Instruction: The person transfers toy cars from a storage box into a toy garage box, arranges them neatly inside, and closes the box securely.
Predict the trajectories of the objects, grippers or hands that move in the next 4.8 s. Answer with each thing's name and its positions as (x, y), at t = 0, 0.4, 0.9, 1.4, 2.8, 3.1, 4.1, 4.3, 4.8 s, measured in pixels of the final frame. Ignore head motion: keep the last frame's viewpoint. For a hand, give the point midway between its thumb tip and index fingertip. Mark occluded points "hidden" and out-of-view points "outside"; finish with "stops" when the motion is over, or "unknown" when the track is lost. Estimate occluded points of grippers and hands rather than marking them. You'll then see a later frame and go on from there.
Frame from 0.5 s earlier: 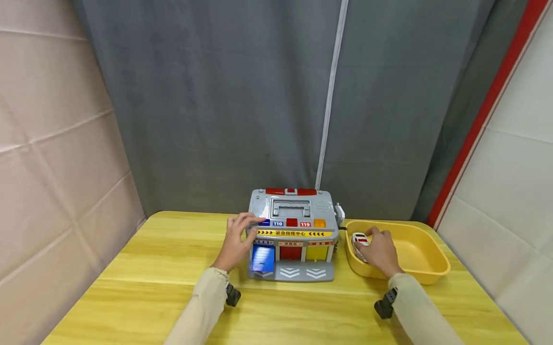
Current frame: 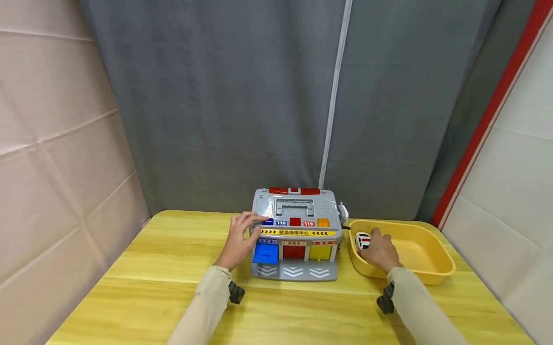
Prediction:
white toy police car: (364, 243) (364, 243) (367, 245) (367, 242) (362, 241) (363, 247) (344, 268) (338, 270) (317, 276)
right hand: (368, 245) (370, 247) (369, 247) (372, 239) (366, 244) (366, 252) (348, 276) (341, 279) (318, 287)

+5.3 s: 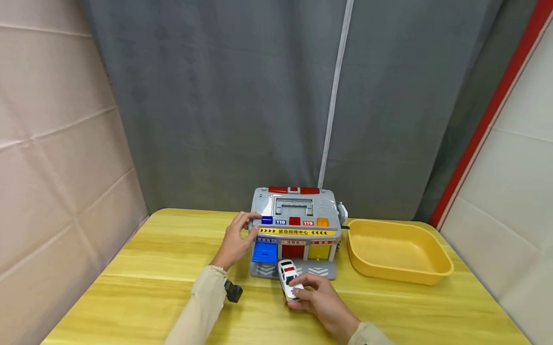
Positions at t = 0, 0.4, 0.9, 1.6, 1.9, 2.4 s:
white toy police car: (289, 279) (274, 276) (267, 270) hidden hidden hidden
right hand: (291, 291) (272, 286) (262, 274) (264, 267) (274, 265) (291, 258)

